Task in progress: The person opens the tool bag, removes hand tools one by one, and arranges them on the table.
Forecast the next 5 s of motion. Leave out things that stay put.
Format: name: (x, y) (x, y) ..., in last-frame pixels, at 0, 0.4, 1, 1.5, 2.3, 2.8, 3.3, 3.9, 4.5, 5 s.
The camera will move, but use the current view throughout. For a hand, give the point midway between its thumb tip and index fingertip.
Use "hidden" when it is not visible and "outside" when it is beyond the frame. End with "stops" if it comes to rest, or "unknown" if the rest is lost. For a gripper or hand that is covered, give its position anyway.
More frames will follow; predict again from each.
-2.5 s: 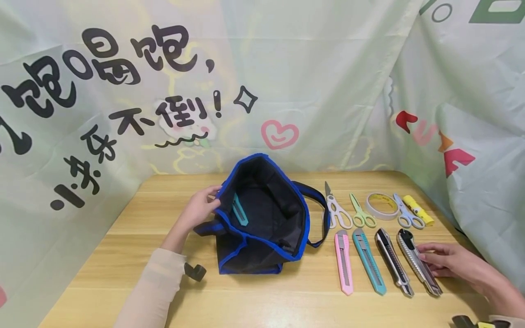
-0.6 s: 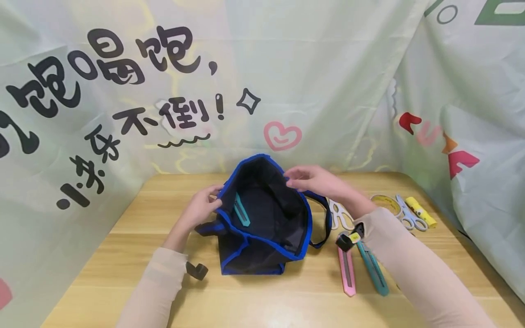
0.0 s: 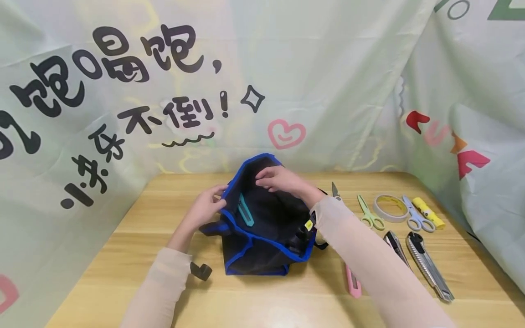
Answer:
light teal utility knife: (244, 209) (244, 209) (244, 213) (247, 210) (255, 207) (261, 197) (270, 191) (300, 190) (352, 197) (401, 208)
right hand: (260, 182) (248, 191) (244, 205) (247, 207) (260, 209) (266, 198) (275, 191) (306, 187) (358, 194) (406, 204)

